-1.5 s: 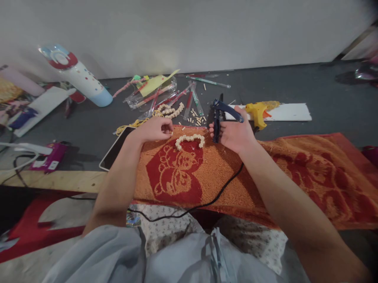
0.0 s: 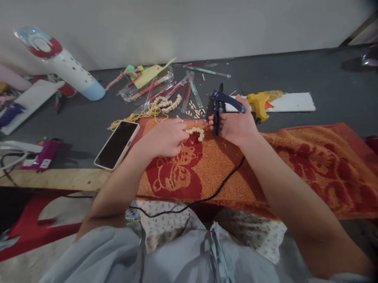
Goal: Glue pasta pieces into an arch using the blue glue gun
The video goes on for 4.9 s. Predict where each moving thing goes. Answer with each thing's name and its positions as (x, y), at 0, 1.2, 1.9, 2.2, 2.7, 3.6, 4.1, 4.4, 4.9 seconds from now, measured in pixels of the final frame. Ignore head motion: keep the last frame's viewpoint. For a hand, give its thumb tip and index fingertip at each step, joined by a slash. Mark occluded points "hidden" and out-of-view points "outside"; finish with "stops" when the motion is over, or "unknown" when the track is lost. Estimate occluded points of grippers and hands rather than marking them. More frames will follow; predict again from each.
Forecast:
left hand: (179, 142)/(177, 146) (185, 145)/(183, 147) (183, 144)/(180, 146) (181, 143)/(178, 146) (193, 144)/(195, 145) stops
right hand: (240, 90)/(216, 111) (240, 89)/(217, 110) (242, 90)/(217, 110) (241, 90)/(218, 108) (244, 88)/(217, 109) (246, 87)/(216, 107) (247, 85)/(215, 108) (244, 86)/(216, 108) (242, 87)/(214, 108)

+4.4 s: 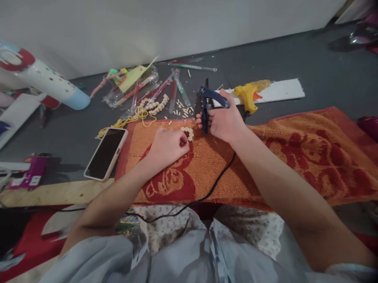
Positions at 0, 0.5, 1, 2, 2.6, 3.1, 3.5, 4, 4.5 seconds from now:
dark blue plier-like hand tool: (206, 99) (205, 99) (205, 99) (204, 100) (200, 96) (203, 85) (199, 92) (208, 84) (195, 96)
left hand: (186, 145)/(186, 145) (186, 145)/(185, 145) (186, 145)/(186, 145) (155, 119)/(156, 118) (186, 120)/(183, 114) (203, 124)/(195, 105) (199, 121)/(190, 102) (199, 124)/(194, 106) (160, 122)/(164, 122)
right hand: (227, 81)/(201, 106) (224, 82)/(200, 106) (223, 84)/(199, 107) (223, 85)/(199, 107) (200, 100)/(194, 113) (199, 104)/(191, 104) (196, 104)/(187, 105) (198, 106)/(195, 104) (197, 105)/(194, 119)

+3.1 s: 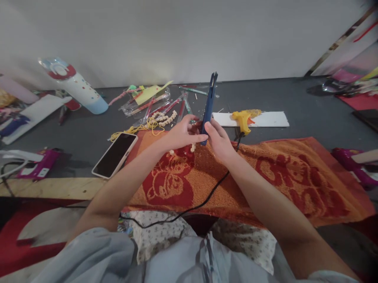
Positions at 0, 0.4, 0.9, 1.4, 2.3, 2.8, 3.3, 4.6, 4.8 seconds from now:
dark blue plier-like hand tool: (209, 108) (205, 113) (213, 108) (202, 116) stops
left hand: (206, 138)/(201, 122) (203, 135)/(197, 119) (203, 137)/(200, 123) (169, 132)/(172, 133) (172, 148)/(167, 146) stops
right hand: (205, 122)/(198, 121) (203, 122)/(195, 122) (204, 123)/(202, 121) (204, 123)/(199, 133) stops

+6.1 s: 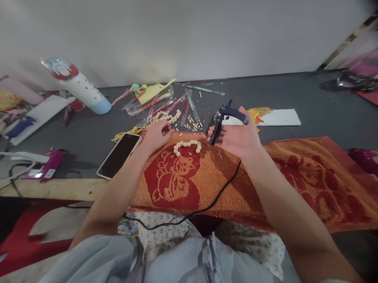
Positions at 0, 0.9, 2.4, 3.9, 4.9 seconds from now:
dark blue plier-like hand tool: (221, 116) (219, 120) (218, 121) (216, 121) (213, 122)
left hand: (172, 131)/(168, 132) (168, 129)/(176, 120) (164, 127)/(167, 122) (173, 132)/(175, 133) (171, 131)/(174, 133)
right hand: (242, 104)/(218, 120) (237, 106)/(213, 124) (236, 107)/(211, 124) (235, 108)/(211, 127) (213, 122)/(212, 125)

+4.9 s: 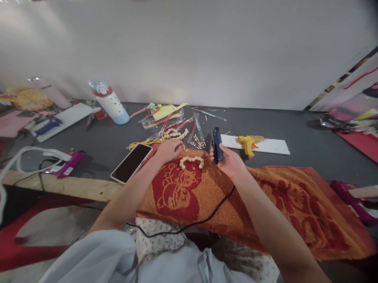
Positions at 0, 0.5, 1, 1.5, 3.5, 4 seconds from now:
clear plastic bag of sticks: (162, 120) (162, 120) (162, 120) (173, 115) (181, 112) (188, 118)
left hand: (180, 146)/(182, 148) (171, 130)/(175, 132) (173, 120)/(175, 121) (166, 120)/(169, 121) (170, 112)/(171, 111) (154, 126)/(154, 128)

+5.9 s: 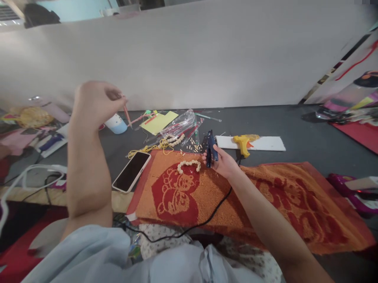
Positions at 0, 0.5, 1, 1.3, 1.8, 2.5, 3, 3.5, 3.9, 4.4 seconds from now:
dark blue plier-like hand tool: (211, 146) (211, 148) (208, 148) (208, 149) (209, 148) (211, 147) (209, 146) (205, 148) (204, 148) (210, 146)
wooden stick in red-printed wrapper: (127, 115) (166, 139) (168, 140) (168, 139) (169, 139) (174, 135) (180, 135) (180, 138) (184, 142) (188, 134)
left hand: (126, 99)/(122, 97) (162, 123)/(162, 130) (164, 125)/(166, 132) (165, 121)/(165, 129) (168, 123)/(167, 131) (177, 132)/(176, 138) (186, 131)/(180, 138) (187, 135)/(178, 141) (191, 141)/(181, 148) (182, 137)/(184, 146)
right hand: (212, 146)/(209, 150) (211, 147)/(207, 151) (210, 148)/(206, 153) (210, 148)/(206, 153) (211, 147)/(207, 152) (211, 145)/(207, 152) (207, 150)/(207, 155) (207, 155)/(206, 160) (205, 157)/(204, 159) (210, 149)/(212, 153)

